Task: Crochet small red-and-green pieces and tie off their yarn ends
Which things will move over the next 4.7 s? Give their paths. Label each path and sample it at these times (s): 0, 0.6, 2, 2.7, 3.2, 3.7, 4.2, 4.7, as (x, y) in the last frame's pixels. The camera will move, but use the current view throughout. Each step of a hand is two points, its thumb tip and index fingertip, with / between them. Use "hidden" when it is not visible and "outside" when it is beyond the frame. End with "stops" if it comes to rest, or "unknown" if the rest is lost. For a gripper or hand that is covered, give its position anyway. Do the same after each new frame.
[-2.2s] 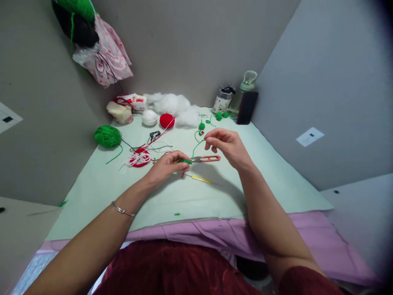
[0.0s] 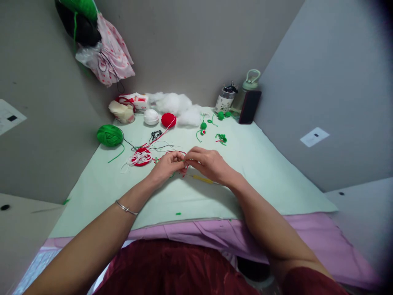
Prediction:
metal yarn needle: (208, 141) (221, 126) (192, 160) (185, 154) (220, 127) (195, 158) (195, 158) (193, 161)
right hand: (189, 160)/(184, 163) (226, 122)/(222, 126) (194, 159)/(192, 161) (190, 156)/(188, 158) (226, 122)/(223, 127) (197, 159)/(195, 160) (196, 159)/(197, 161) (194, 162)/(194, 164)

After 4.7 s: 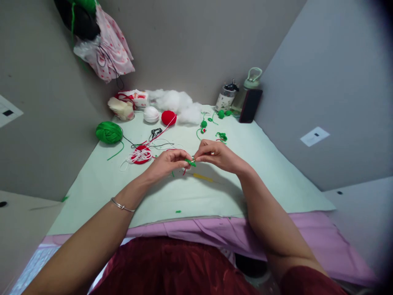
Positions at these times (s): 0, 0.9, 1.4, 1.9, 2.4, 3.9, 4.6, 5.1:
metal yarn needle: (193, 159) (188, 154) (185, 153) (247, 114) (198, 154) (194, 157) (186, 148) (187, 147)
left hand: (190, 164)/(192, 162) (189, 159)/(187, 157) (188, 162)/(184, 159) (190, 166)/(186, 162) (190, 161)/(192, 158) (190, 161)/(192, 160) (190, 156)/(186, 155) (188, 156)/(185, 156)
right hand: (194, 160)/(194, 162) (192, 156)/(188, 155) (188, 157)/(186, 160) (244, 111)/(242, 123) (200, 152)/(200, 154) (195, 158)/(193, 159) (193, 156)/(185, 149) (191, 151)/(187, 154)

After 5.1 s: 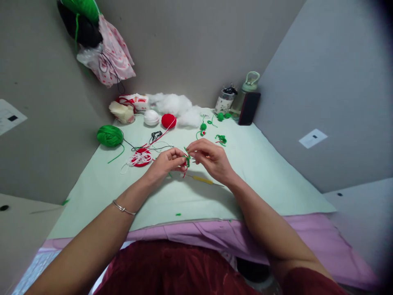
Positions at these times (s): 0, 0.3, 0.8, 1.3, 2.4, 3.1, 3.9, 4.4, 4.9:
metal yarn needle: (186, 150) (206, 136) (229, 126) (194, 155) (185, 152) (216, 127) (194, 153) (191, 157) (185, 153)
right hand: (190, 154)/(187, 157) (202, 139)/(201, 144) (227, 123)/(229, 125) (198, 153)/(195, 156) (191, 155)/(186, 149) (218, 128)/(218, 131) (198, 151)/(193, 154) (196, 154)/(192, 157) (191, 155)/(187, 152)

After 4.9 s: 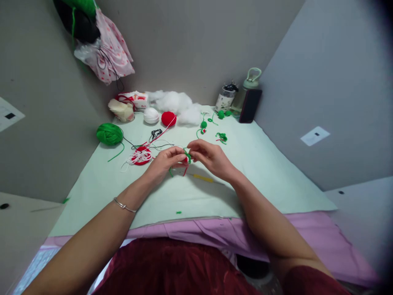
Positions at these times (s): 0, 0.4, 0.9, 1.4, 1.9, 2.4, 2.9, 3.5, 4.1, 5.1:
metal yarn needle: (186, 151) (184, 151) (217, 125) (193, 155) (193, 155) (191, 156) (192, 156) (191, 154) (190, 151) (225, 124)
right hand: (192, 153)/(188, 150) (188, 156)/(186, 158) (223, 124)/(220, 129) (197, 151)/(195, 155) (199, 151)/(196, 156) (193, 153)/(191, 156) (193, 152)/(191, 154) (188, 158)/(183, 159) (191, 145)/(190, 148) (224, 121)/(227, 130)

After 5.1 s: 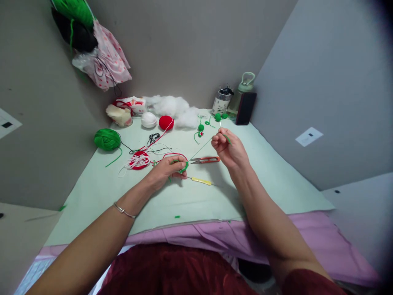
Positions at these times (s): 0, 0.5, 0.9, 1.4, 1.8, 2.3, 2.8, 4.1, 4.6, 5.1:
small green crochet piece with red tail: (185, 167) (179, 161) (179, 156) (174, 154) (175, 154) (176, 156) (175, 154) (184, 164) (183, 166) (182, 168)
metal yarn needle: (220, 127) (191, 150) (187, 152) (185, 155) (184, 155) (184, 157) (183, 155) (185, 162) hidden hidden
left hand: (188, 165)/(185, 166) (182, 158)/(180, 155) (182, 154)/(180, 154) (180, 155)/(179, 153) (180, 155)/(179, 153) (182, 157)/(182, 155) (182, 157)/(179, 152) (190, 167)/(189, 170) (191, 170)/(187, 172) (190, 173)/(189, 171)
right hand: (219, 125)/(222, 133) (192, 151)/(192, 154) (191, 150)/(191, 154) (189, 155)/(186, 157) (189, 157)/(185, 159) (188, 158)/(185, 160) (187, 156)/(185, 159) (184, 162)/(186, 165) (187, 153)/(186, 156) (181, 164)/(182, 166)

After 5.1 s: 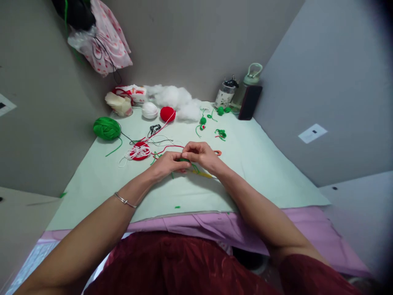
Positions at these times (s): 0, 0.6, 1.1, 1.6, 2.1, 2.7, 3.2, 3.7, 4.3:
small green crochet piece with red tail: (184, 160) (183, 159) (184, 161) (183, 160) (187, 161) (190, 166) (182, 149) (183, 150) (184, 152)
metal yarn needle: hidden hidden hidden hidden (189, 144) (205, 129) hidden hidden hidden
orange thread snips: (217, 153) (217, 153) (217, 153) (217, 153) (217, 153) (217, 153) (203, 154) (192, 148) (190, 154)
left hand: (192, 165)/(192, 164) (192, 165)/(191, 164) (191, 167)/(191, 164) (192, 165)/(187, 166) (196, 169)/(193, 168) (194, 160)/(197, 168) (183, 148)/(186, 146) (185, 152)/(186, 143) (188, 157)/(190, 149)
right hand: (183, 155)/(185, 157) (181, 153)/(182, 155) (184, 158)/(186, 161) (184, 154)/(185, 157) (186, 142)/(191, 148) (202, 129)/(204, 132) (207, 159)/(202, 155) (194, 150)/(192, 156) (191, 154)/(191, 161)

